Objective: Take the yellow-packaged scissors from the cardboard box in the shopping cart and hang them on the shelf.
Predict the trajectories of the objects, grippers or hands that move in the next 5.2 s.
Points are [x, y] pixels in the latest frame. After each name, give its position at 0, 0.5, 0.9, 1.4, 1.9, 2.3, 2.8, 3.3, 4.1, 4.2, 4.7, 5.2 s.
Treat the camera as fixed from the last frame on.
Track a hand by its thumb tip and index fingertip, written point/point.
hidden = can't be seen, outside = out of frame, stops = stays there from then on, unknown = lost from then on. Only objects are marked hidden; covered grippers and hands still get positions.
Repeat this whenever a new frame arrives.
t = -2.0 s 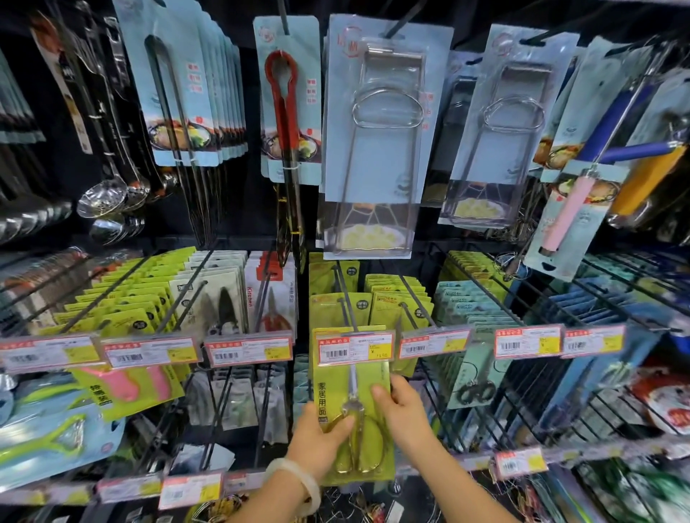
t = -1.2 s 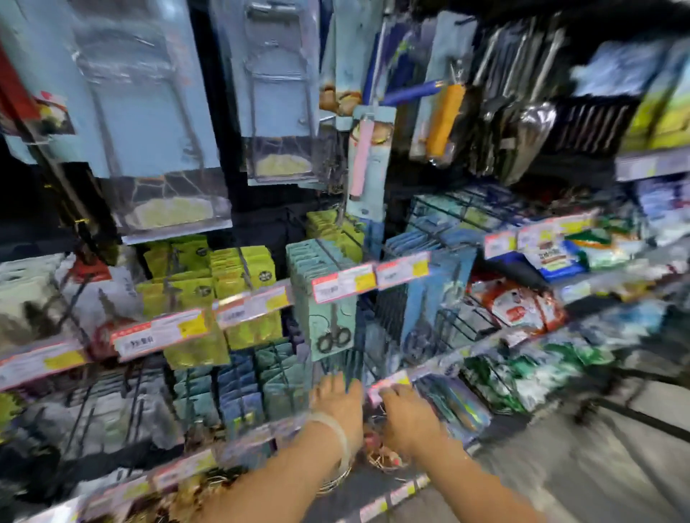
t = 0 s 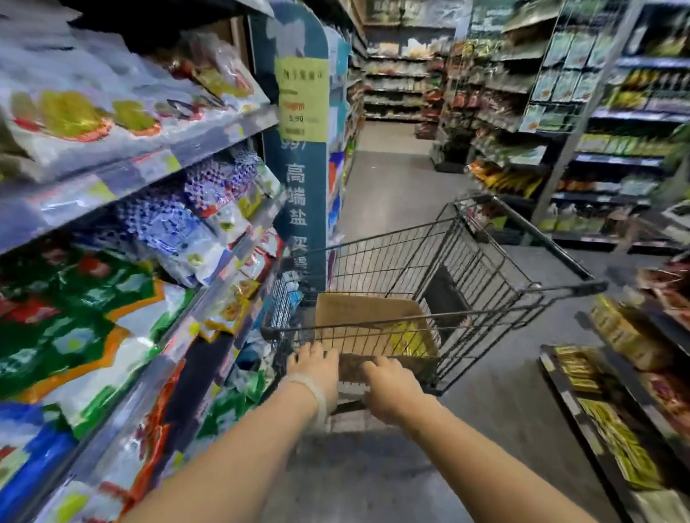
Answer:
yellow-packaged scissors: [408, 341] [408, 341] [408, 341] [405, 335] [371, 328] [358, 337] [352, 343] [354, 332] [328, 275] [325, 265] [235, 379] hidden
yellow-packaged scissors: hidden hidden hidden hidden [398, 321] [399, 337] [397, 345] [387, 339] [363, 239] [360, 233] [326, 278] hidden
left hand: [331, 384]/[331, 350] [375, 291]/[363, 283] [381, 316]/[368, 316] [380, 337]/[370, 341] [379, 327]/[366, 334] [364, 328]/[345, 338] [355, 334]/[333, 340] [357, 327]/[343, 333] [336, 270]/[313, 286] [335, 260]/[313, 272] [253, 374]/[211, 398] unknown
right hand: [367, 392]/[367, 370] [397, 288]/[397, 280] [404, 322]/[405, 315] [405, 332]/[417, 330] [381, 330]/[386, 321] [395, 333]/[407, 333] [388, 350]/[413, 350] [386, 348]/[394, 353] [362, 259]/[357, 260] [356, 255]/[350, 257] [268, 322]/[258, 324] unknown

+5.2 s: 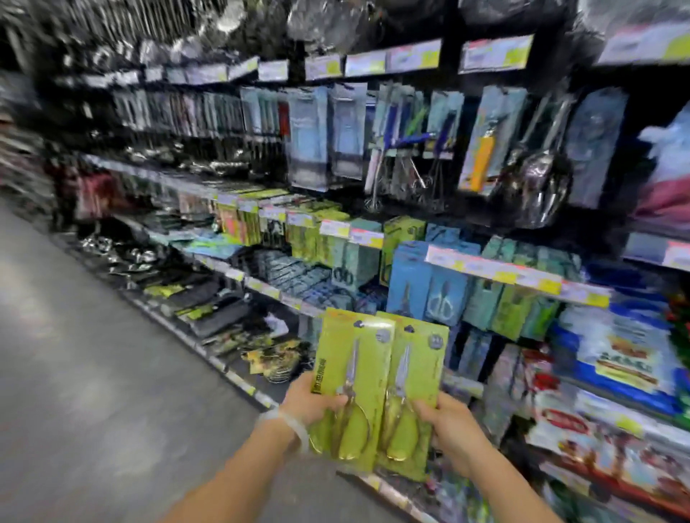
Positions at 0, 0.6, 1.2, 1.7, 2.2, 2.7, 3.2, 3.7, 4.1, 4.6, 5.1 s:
yellow-packaged scissors: [350, 388] [224, 318] [222, 268] [230, 255] [236, 258] [264, 251] [271, 242] [272, 242] [276, 245] [278, 244] [291, 239]
yellow-packaged scissors: [406, 394] [269, 307] [268, 268] [280, 246] [299, 216] stops
left hand: [345, 405]/[340, 389] [223, 325]/[218, 316] [222, 270]/[219, 269] [228, 260]/[228, 255] [231, 264]/[233, 259] [258, 249]/[257, 249] [267, 238]/[256, 239] [268, 236]/[258, 237] [269, 238]/[270, 245] [273, 234]/[271, 243] [280, 236]/[279, 240]
right hand: [410, 409]/[405, 405] [274, 307]/[270, 305] [272, 266]/[273, 267] [280, 243]/[287, 247] [288, 244]/[303, 256] [275, 249]/[274, 247] [286, 239]/[281, 240] [286, 238]/[284, 240] [288, 239]/[286, 242] [292, 235]/[288, 243] [298, 237]/[305, 243]

